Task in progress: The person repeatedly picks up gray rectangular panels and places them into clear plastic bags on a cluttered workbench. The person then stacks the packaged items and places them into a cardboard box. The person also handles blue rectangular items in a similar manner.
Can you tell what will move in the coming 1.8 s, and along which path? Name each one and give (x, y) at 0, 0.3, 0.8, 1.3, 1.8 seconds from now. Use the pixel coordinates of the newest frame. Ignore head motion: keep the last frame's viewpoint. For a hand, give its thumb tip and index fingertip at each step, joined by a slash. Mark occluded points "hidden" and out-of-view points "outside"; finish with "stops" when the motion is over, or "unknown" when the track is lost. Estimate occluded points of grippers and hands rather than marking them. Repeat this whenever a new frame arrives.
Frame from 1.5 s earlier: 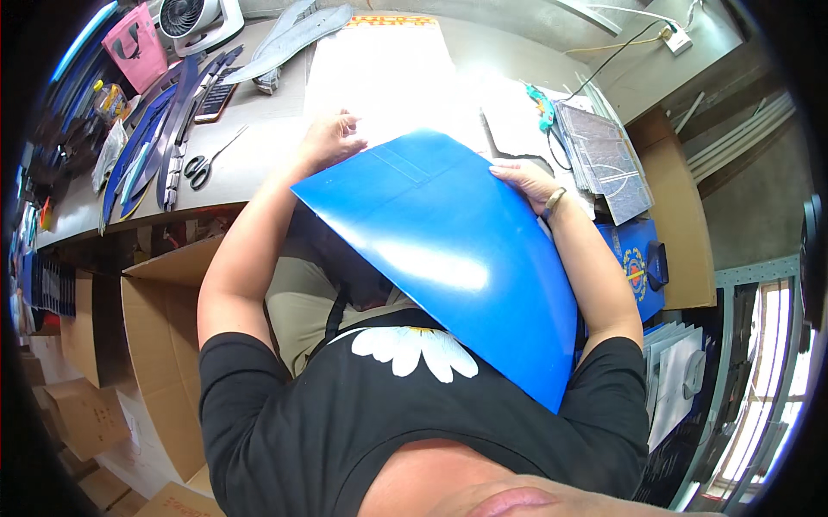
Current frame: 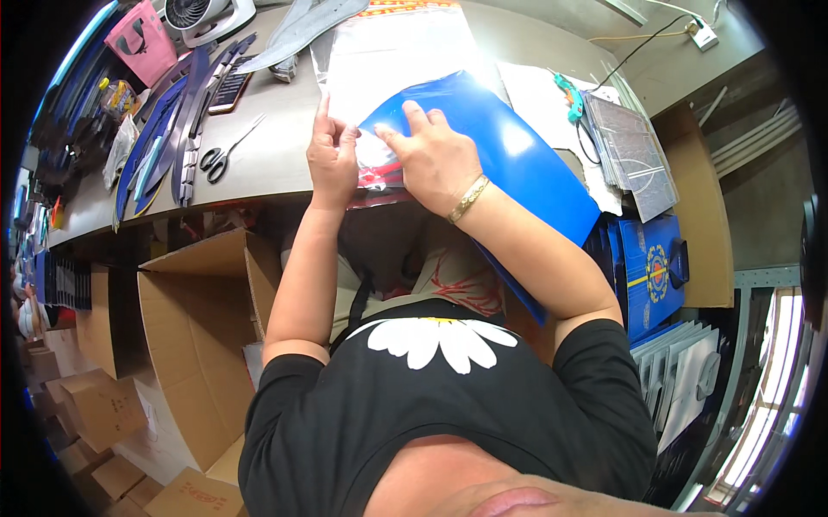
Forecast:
blue rectangular panel: (498, 181) (487, 167) (491, 169) (419, 209) (368, 199)
clear plastic bag with orange header: (391, 67) (393, 59) (421, 48) (445, 66) (431, 67)
left hand: (354, 126)/(327, 95) (373, 131)/(334, 100) (381, 108)/(384, 104) (341, 101)/(345, 97) (287, 128)/(301, 137)
right hand: (408, 154)/(384, 130) (398, 150)/(398, 121) (416, 194)/(409, 167) (507, 96)/(492, 98) (475, 114)/(468, 120)

